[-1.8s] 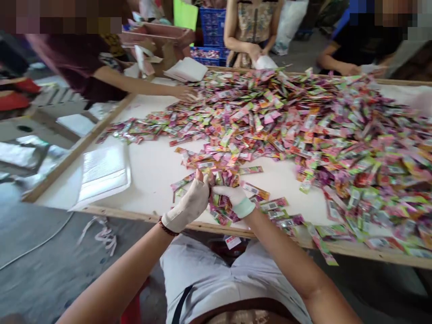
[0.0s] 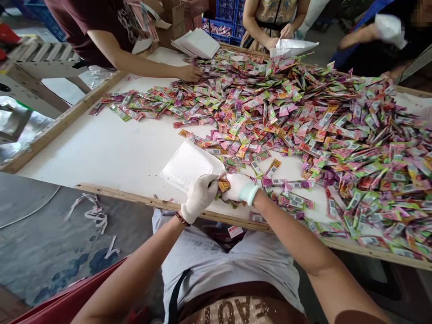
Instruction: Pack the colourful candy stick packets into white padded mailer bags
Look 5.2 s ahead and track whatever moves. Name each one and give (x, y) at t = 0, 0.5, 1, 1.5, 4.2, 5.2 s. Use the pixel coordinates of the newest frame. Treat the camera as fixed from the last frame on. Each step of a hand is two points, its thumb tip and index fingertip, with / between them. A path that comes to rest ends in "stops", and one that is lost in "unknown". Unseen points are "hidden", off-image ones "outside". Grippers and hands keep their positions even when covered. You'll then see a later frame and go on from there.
white padded mailer bag: (191, 169) (195, 158) (200, 153) (185, 156) (213, 206) (207, 217)
left hand: (216, 181)/(220, 186) (220, 179)/(222, 177) (221, 182)/(221, 182) (218, 178)/(217, 186) (217, 254)/(214, 278) (193, 243)/(192, 253)

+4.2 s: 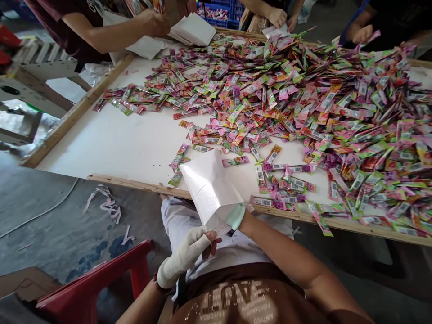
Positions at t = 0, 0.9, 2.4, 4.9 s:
white padded mailer bag: (211, 187) (213, 193) (204, 193) (212, 69)
left hand: (217, 232)/(216, 254) (195, 224)/(195, 233) (180, 222)/(195, 214) (234, 167)/(230, 154)
right hand: (199, 217)/(200, 212) (201, 237)/(195, 227) (230, 211)/(223, 208) (255, 170)/(258, 152)

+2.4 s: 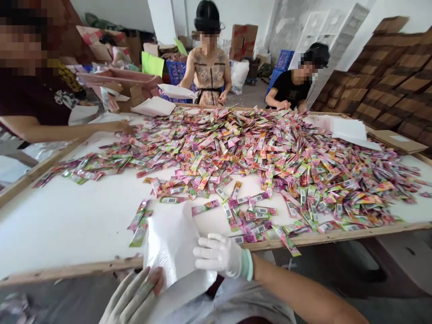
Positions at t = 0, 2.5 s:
white padded mailer bag: (175, 252) (171, 137)
left hand: (143, 306)/(163, 284) (206, 212)/(200, 199)
right hand: (204, 264)/(196, 264) (224, 209)/(225, 191)

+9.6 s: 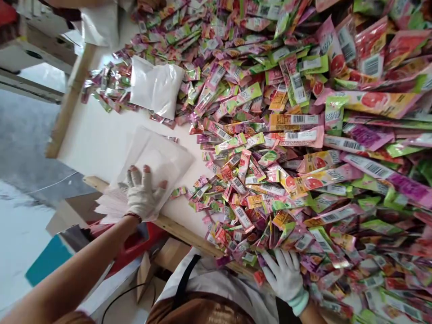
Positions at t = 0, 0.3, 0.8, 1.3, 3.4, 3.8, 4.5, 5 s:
stack of white padded mailers: (149, 173) (134, 161) (129, 169) stops
handful of mostly green candy stick packets: hidden hidden hidden hidden hidden (214, 226) (183, 221) (219, 236)
handful of pink and red candy stick packets: hidden hidden hidden hidden (268, 275) (253, 246) (276, 295) (258, 251)
left hand: (166, 185)/(145, 166) (147, 173)/(132, 154) (249, 240)/(258, 217) unknown
right hand: (269, 265)/(261, 252) (270, 261)/(263, 248) (255, 236)/(262, 217) (343, 271)/(404, 279) (261, 271)/(261, 260) (252, 251)/(252, 246) (273, 292)/(270, 285) (263, 256)/(260, 247)

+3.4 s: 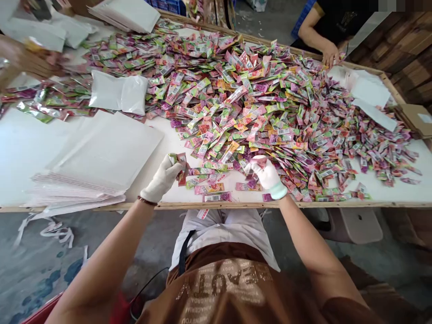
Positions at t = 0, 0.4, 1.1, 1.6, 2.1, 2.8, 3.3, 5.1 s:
handful of mostly green candy stick packets: hidden (207, 184) (180, 176) (214, 191) (210, 169) (218, 162) (210, 161) (210, 160)
handful of pink and red candy stick packets: (255, 166) (242, 187) (266, 180) (248, 187) (243, 133) (268, 164) hidden (238, 156)
right hand: (250, 165)/(248, 163) (243, 190)/(242, 189) (263, 175)/(262, 182) (252, 186)/(247, 185) (236, 136)/(240, 130) (263, 168)/(262, 168) unknown

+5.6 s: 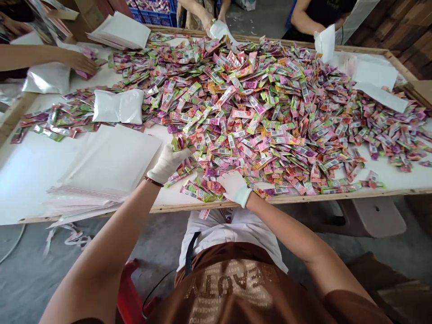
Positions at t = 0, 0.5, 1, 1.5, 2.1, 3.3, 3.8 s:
handful of mostly green candy stick packets: (180, 148) (227, 165) (212, 147) (217, 173) (183, 177) (205, 178) hidden
handful of pink and red candy stick packets: (217, 186) (257, 194) (242, 187) (236, 197) (238, 162) (210, 187) hidden
left hand: (196, 150)/(188, 151) (230, 169)/(230, 164) (218, 157)/(213, 156) (215, 177)/(218, 169) (196, 178)/(193, 176) (204, 181)/(208, 173) (96, 187)/(103, 182)
right hand: (223, 191)/(218, 181) (248, 193)/(248, 187) (240, 193)/(236, 184) (236, 192)/(233, 190) (242, 167)/(238, 163) (203, 181)/(206, 180) unknown

